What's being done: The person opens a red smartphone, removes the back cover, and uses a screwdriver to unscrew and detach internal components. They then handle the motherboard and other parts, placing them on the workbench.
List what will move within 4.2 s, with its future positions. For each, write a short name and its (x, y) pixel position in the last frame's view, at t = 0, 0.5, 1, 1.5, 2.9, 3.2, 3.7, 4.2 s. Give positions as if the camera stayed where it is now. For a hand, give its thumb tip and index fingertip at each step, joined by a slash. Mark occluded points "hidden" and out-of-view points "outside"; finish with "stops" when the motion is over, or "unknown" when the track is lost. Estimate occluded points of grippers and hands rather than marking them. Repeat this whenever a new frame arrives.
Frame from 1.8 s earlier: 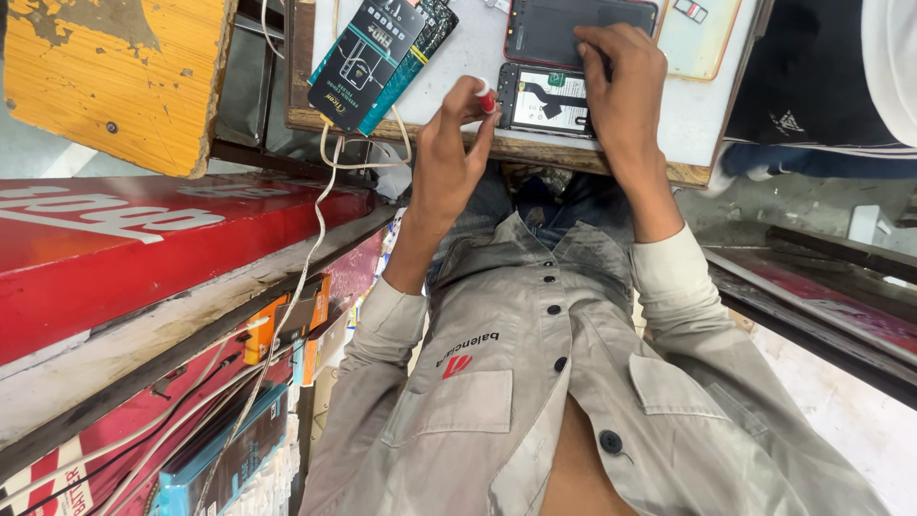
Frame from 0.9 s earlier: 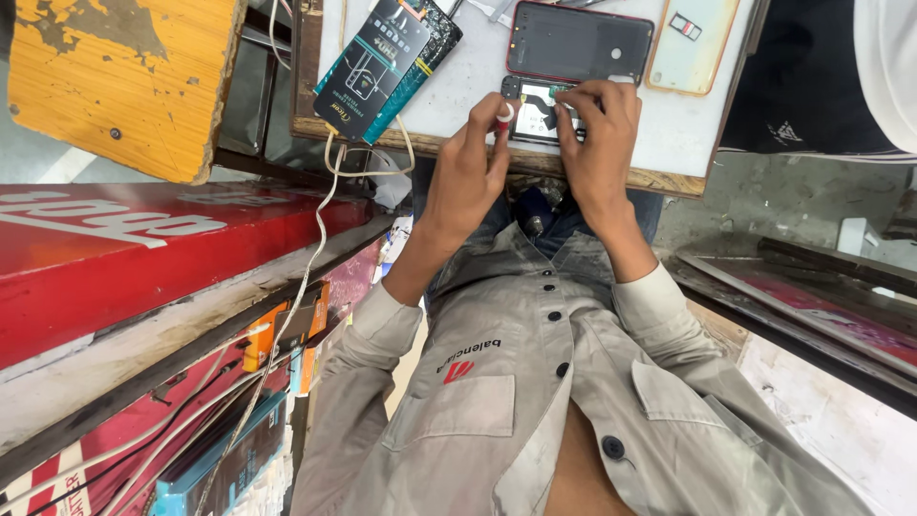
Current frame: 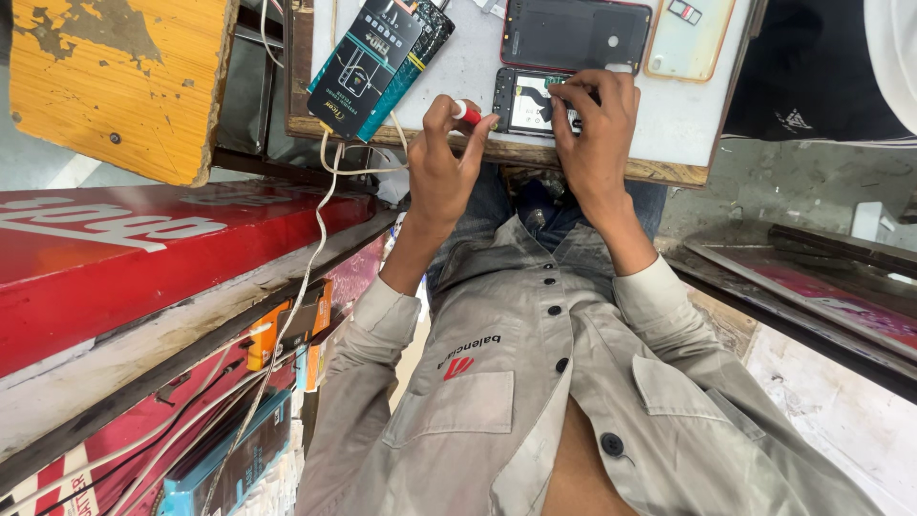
red and white screwdriver: (471, 115) (494, 112) (504, 113) (487, 99) (473, 88) (474, 90) (473, 85) (466, 85)
left hand: (494, 118)/(455, 97) (497, 126)/(490, 87) (508, 122)/(501, 90) (508, 100)/(481, 64) (488, 102)/(464, 66) (489, 100)/(465, 62) (488, 109)/(460, 60) (490, 98)/(460, 54)
right hand: (556, 100)/(555, 89) (556, 100)/(554, 88) (555, 94)/(554, 83) (556, 87)/(554, 73) (497, 125)/(498, 98) stops

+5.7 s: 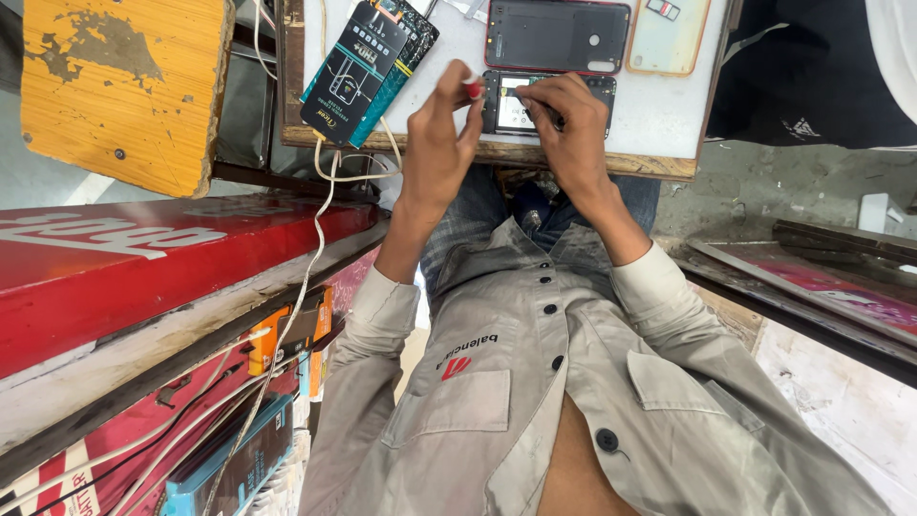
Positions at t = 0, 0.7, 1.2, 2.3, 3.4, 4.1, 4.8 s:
left hand: (480, 103)/(463, 64) (499, 82)/(465, 50) (491, 96)/(471, 54) (486, 98)/(458, 60) (480, 97)/(450, 62) (478, 97)/(438, 70) (482, 95)/(449, 65)
right hand: (529, 103)/(522, 88) (559, 19)/outside (517, 109)/(513, 96) (515, 118)/(508, 106) (511, 118)/(504, 106) (494, 117)/(498, 104) (543, 57)/(537, 21)

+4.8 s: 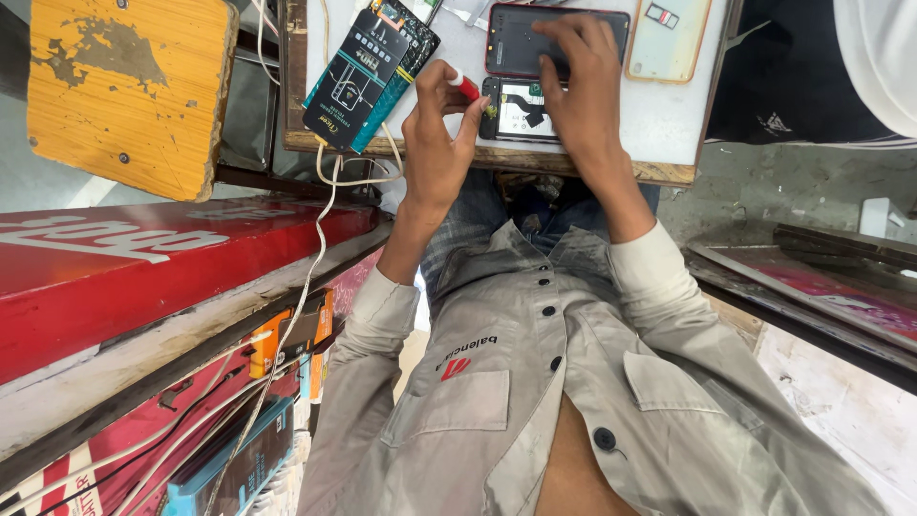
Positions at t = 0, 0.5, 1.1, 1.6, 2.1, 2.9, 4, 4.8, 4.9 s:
red and white screwdriver: (468, 89) (467, 88) (457, 69) (460, 71) (452, 70) (454, 72) (649, 52) stops
left hand: (484, 98)/(451, 68) (484, 97)/(444, 68) (472, 77)/(438, 44) (475, 77)/(441, 44) (471, 76)/(433, 42) (473, 80)/(433, 52) (485, 140)/(467, 111) (500, 121)/(477, 115) (503, 122)/(479, 111)
right hand: (545, 60)/(539, 25) (502, 124)/(507, 103) (542, 51)/(535, 12) (529, 90)/(520, 75) (516, 96)/(509, 80) (502, 107)/(504, 85) (630, 126)/(636, 142) (556, 153)/(558, 142) (556, 153)/(556, 142)

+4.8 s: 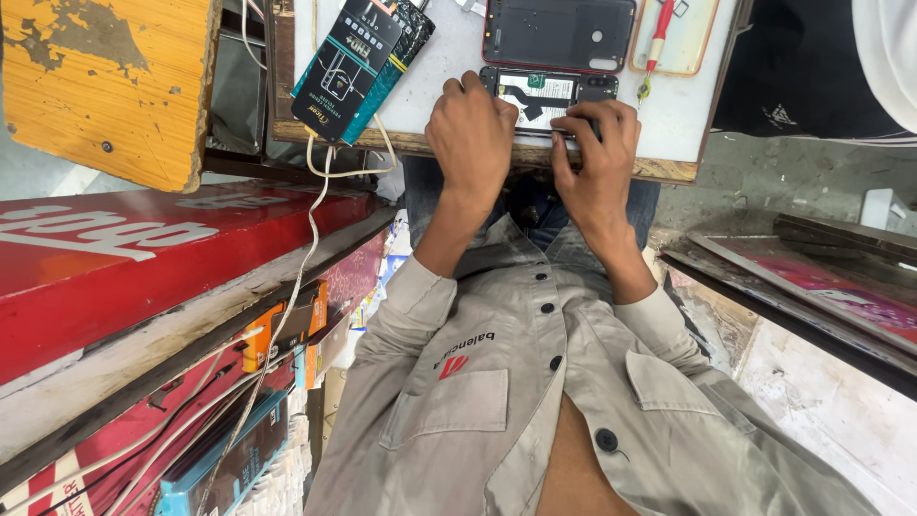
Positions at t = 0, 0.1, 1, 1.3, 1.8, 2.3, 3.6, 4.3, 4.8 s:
small black plastic speaker cover: (483, 95) (483, 95) (483, 95) (483, 95) (483, 95) (483, 97) (486, 100) (538, 62) (583, 4)
left hand: (500, 102)/(476, 95) (503, 103)/(479, 92) (493, 84)/(471, 82) (481, 112)/(480, 58) (478, 131)/(488, 50) (493, 81)/(484, 65) (498, 67)/(491, 68) (525, 26)/(530, 28) (485, 49)/(494, 39)
right hand: (557, 137)/(559, 125) (556, 137)/(557, 125) (547, 131)/(547, 120) (532, 136)/(539, 115) (514, 134)/(528, 95) (515, 134)/(528, 95) (520, 132)/(535, 95) (556, 65)/(548, 54) (582, 18)/outside

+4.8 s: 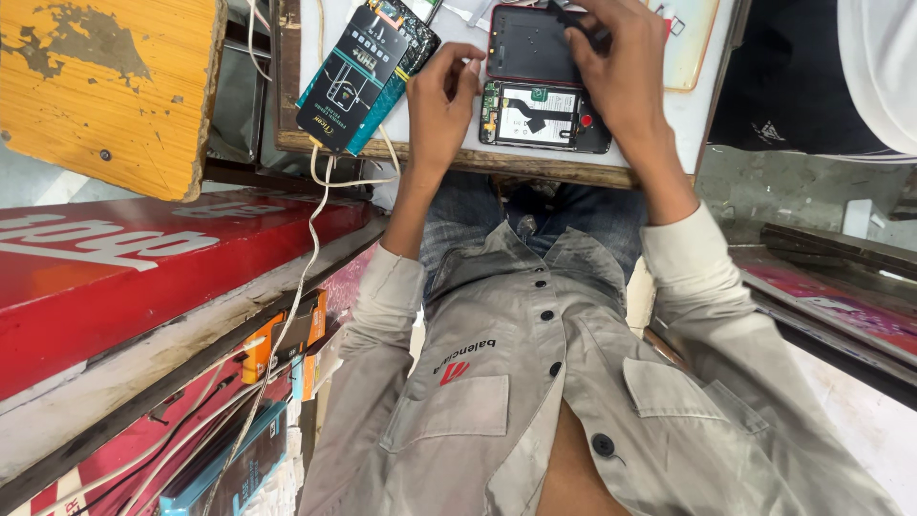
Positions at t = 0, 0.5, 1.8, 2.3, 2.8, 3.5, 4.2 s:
small black plastic speaker cover: (573, 20) hidden (592, 29) (591, 37) stops
small green circuit board: (490, 109) (490, 109) (490, 109) (490, 109) (485, 98) (560, 61) (568, 73)
left hand: (477, 61)/(485, 52) (484, 61)/(492, 57) (468, 57)/(475, 53) (457, 99)/(461, 72) (495, 135)/(466, 88) (526, 79)/(523, 56) (536, 99)/(561, 66)
right hand: (571, 34)/outside (591, 37)/(576, 9) (606, 35)/(614, 1) (608, 132)/(632, 98) (591, 138)/(621, 104) (545, 109)/(542, 81) (542, 116)/(542, 91)

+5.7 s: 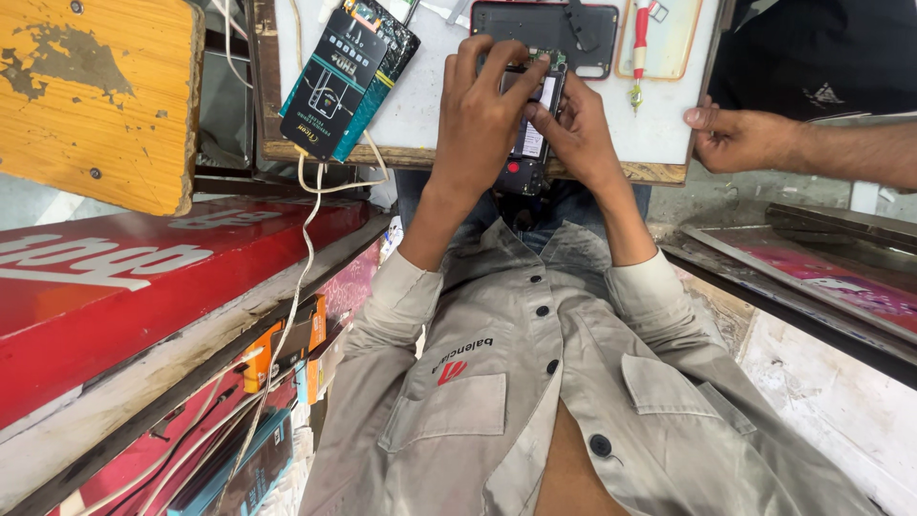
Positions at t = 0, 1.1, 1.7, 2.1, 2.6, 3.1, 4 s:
opened smartphone with exposed battery: (534, 122) (531, 120) (528, 124) (527, 123) (522, 124) (518, 131) (516, 133)
small green circuit board: (547, 60) (546, 61) (545, 69) (544, 70) (539, 73) (537, 83) (534, 68)
left hand: (524, 102)/(546, 58) (527, 78)/(530, 66) (519, 98)/(532, 76) (515, 94)/(531, 53) (514, 82)/(522, 55) (517, 100)/(538, 68) (523, 80)/(523, 56)
right hand: (529, 110)/(529, 78) (525, 108)/(525, 80) (543, 92)/(526, 86) (545, 85)/(525, 81) (536, 90)/(521, 83) (529, 107)/(518, 88) (527, 101)/(562, 53)

